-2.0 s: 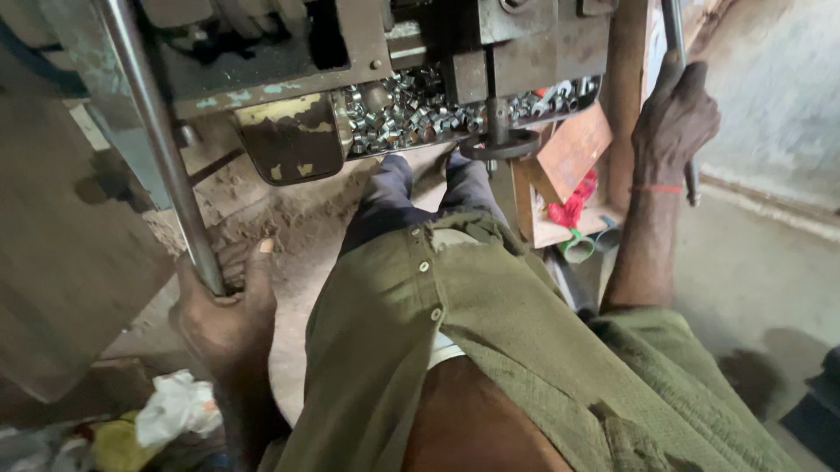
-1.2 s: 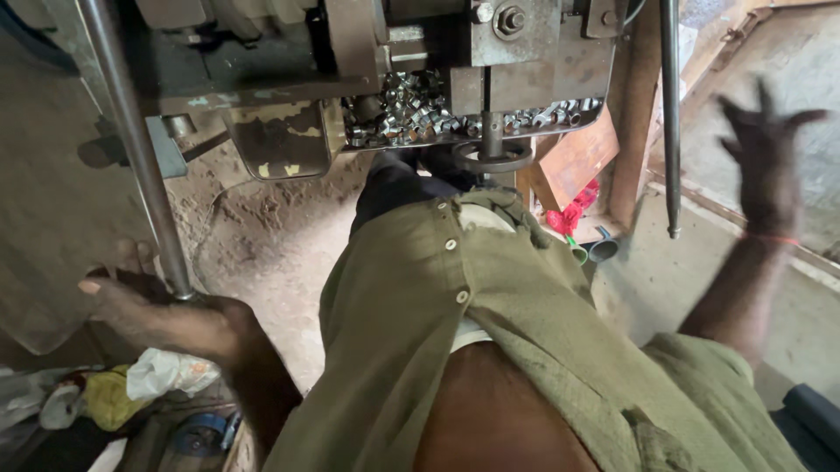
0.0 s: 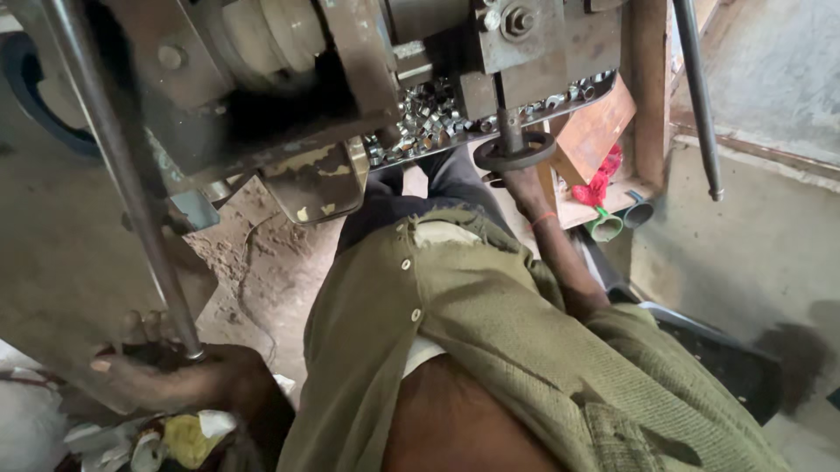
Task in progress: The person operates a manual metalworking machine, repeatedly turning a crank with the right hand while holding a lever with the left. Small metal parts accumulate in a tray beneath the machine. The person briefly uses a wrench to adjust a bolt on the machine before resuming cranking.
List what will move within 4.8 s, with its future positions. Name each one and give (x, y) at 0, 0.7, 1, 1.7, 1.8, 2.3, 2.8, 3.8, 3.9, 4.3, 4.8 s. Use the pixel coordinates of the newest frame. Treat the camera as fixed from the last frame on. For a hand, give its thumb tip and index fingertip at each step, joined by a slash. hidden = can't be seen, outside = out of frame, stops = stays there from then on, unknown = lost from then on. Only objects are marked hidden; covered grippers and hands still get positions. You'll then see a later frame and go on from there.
long steel clamping lever: (123, 177) (79, 200) (71, 211) (65, 200) (62, 200) (56, 196) (58, 199) (62, 204) (58, 202) (42, 194) (46, 190)
metal crank handwheel: (513, 151) (479, 140) (463, 140) (475, 141) (476, 138) (477, 142) (473, 141) (474, 140) (472, 137) (475, 128) (469, 122)
left hand: (172, 344)/(115, 360) (76, 387)/(58, 370) (65, 403)/(68, 363) (38, 401)/(60, 381) (38, 408)/(54, 387) (31, 417)/(34, 391) (28, 396)/(51, 385) (28, 402)/(43, 384) (25, 399)/(44, 384) (17, 393)/(53, 392) (28, 398)/(56, 392)
right hand: (489, 161)/(490, 154) (489, 188)/(484, 188) (470, 193)/(466, 194) (455, 175)/(445, 157) (453, 174)/(445, 160) (466, 192)/(467, 188) (472, 181)/(463, 164) (514, 155)/(510, 153) (493, 159)/(492, 156) (462, 181)/(458, 178) (476, 190)/(468, 187)

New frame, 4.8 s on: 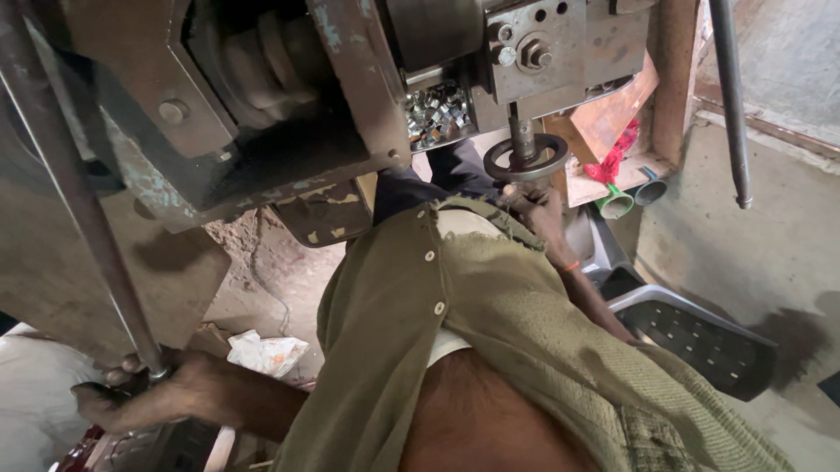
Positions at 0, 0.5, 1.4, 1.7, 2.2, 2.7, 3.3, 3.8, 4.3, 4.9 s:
long steel clamping lever: (79, 197) (73, 199) (76, 201) (77, 198) (76, 202) (78, 202) (77, 194) (80, 197) (101, 195) (88, 189)
left hand: (78, 401)/(103, 395) (80, 402)/(105, 396) (79, 402)/(107, 398) (77, 398)/(111, 397) (74, 403)/(108, 400) (74, 400)/(108, 398) (71, 394)/(100, 389) (66, 396)/(88, 384) (162, 348)/(119, 376) (73, 394)/(95, 382)
right hand: (507, 193)/(499, 188) (553, 167)/(530, 181) (587, 149)/(554, 160) (594, 146)/(561, 169) (601, 143)/(562, 172) (601, 139)/(553, 159) (566, 161)/(536, 171) (518, 192)/(514, 191) (520, 164)/(530, 155) (543, 179)/(535, 172)

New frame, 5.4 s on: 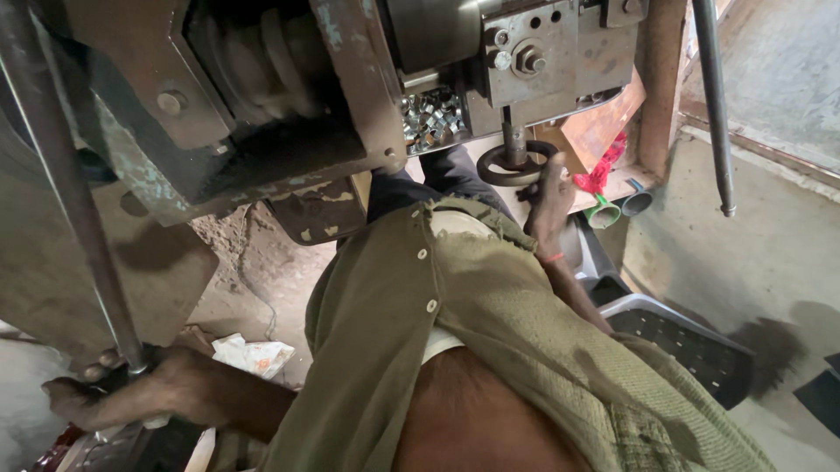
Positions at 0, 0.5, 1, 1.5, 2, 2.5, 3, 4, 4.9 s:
left hand: (121, 350)/(68, 383) (40, 400)/(64, 390) (48, 398)/(80, 394) (44, 394)/(76, 386) (52, 393)/(68, 378) (34, 402)/(56, 383) (47, 404)/(47, 376) (45, 393)/(63, 381) (48, 401)/(57, 376)
right hand: (559, 168)/(534, 163) (586, 150)/(556, 181) (590, 142)/(556, 173) (479, 178)/(487, 171) (489, 186)/(492, 177) (506, 187)/(503, 169) (543, 169)/(520, 175) (587, 139)/(544, 159) (498, 188)/(502, 182)

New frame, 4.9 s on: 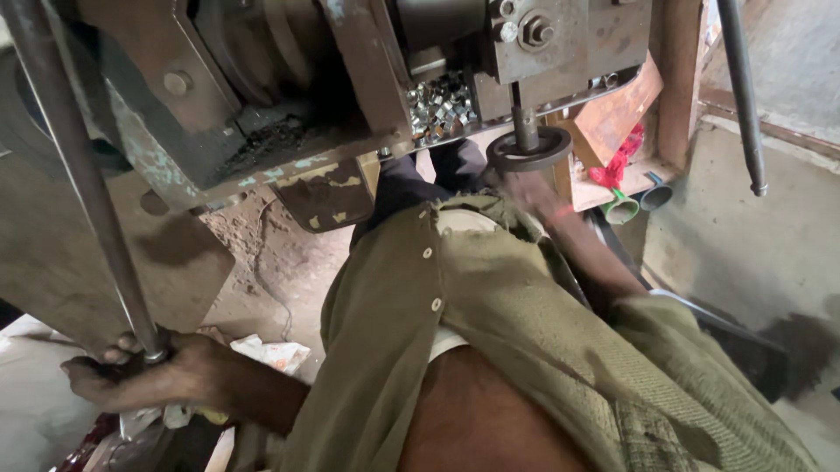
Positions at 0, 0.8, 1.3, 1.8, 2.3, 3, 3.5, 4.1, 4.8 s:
long steel clamping lever: (89, 181) (92, 186) (89, 186) (91, 184) (80, 175) (50, 169) (54, 169) (76, 160) (93, 170)
left hand: (64, 384)/(73, 360) (62, 385)/(73, 367) (62, 377)/(81, 364) (67, 377)/(88, 370) (65, 384)/(84, 371) (59, 381)/(75, 366) (65, 378)/(92, 368) (86, 366)/(100, 347) (73, 368)/(91, 354)
right hand: (505, 175)/(509, 169) (492, 168)/(501, 152) (593, 127)/(547, 137) (601, 122)/(550, 142) (605, 124)/(546, 132) (601, 132)/(545, 144) (596, 122)/(541, 144) (583, 115)/(542, 146) (502, 181)/(500, 176)

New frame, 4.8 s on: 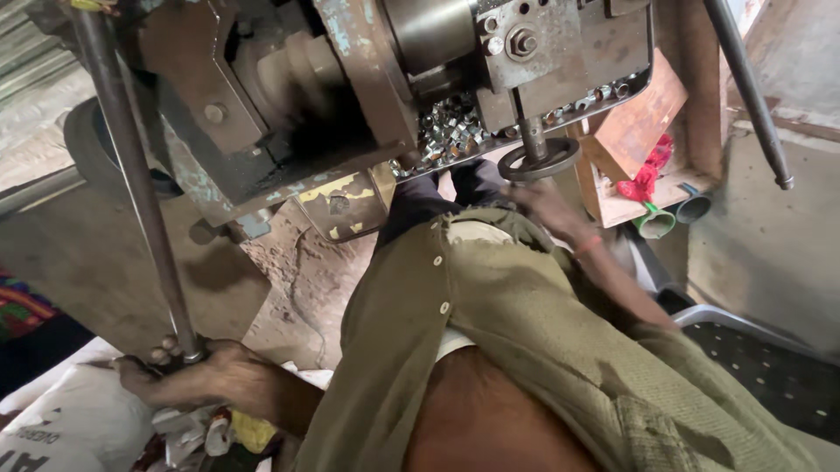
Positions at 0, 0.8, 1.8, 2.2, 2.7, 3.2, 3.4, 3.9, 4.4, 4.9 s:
long steel clamping lever: (140, 190) (162, 190) (153, 201) (156, 203) (158, 203) (161, 202) (165, 194) (185, 189) (159, 184) (138, 192)
left hand: (118, 367)/(133, 355) (208, 326)/(169, 355) (150, 351)/(151, 343) (150, 352)/(159, 343) (146, 345)/(156, 339) (187, 344)/(150, 355) (205, 330)/(171, 347) (214, 348)/(205, 343) (195, 332)/(161, 344) (118, 379)/(116, 362)
right hand: (513, 189)/(512, 186) (579, 163)/(586, 143) (586, 79)/(579, 66) (585, 89)/(577, 66) (588, 88)/(577, 64) (594, 86)/(600, 68) (581, 162)/(583, 146) (519, 165)/(517, 157) (555, 162)/(555, 153) (494, 186)/(497, 175)

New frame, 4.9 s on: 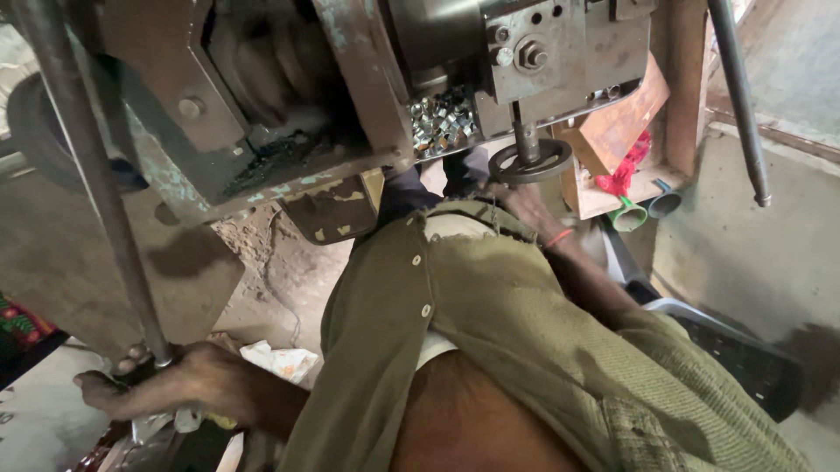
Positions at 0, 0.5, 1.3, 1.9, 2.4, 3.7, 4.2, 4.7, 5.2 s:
long steel clamping lever: (100, 186) (84, 190) (87, 189) (92, 194) (87, 192) (91, 189) (106, 194) (115, 185) (122, 190)
left hand: (84, 390)/(82, 369) (69, 382)/(70, 360) (111, 383)/(72, 377) (85, 385)/(79, 368) (80, 382)/(86, 367) (74, 381)/(87, 365) (79, 380)/(80, 356) (83, 368)/(85, 349) (100, 379)/(91, 360)
right hand: (484, 184)/(486, 171) (546, 167)/(539, 153) (540, 171)/(540, 167) (549, 162)/(551, 155) (550, 157)/(554, 145) (538, 155)/(540, 142) (527, 183)/(516, 197) (525, 183)/(516, 186) (494, 171)/(494, 155)

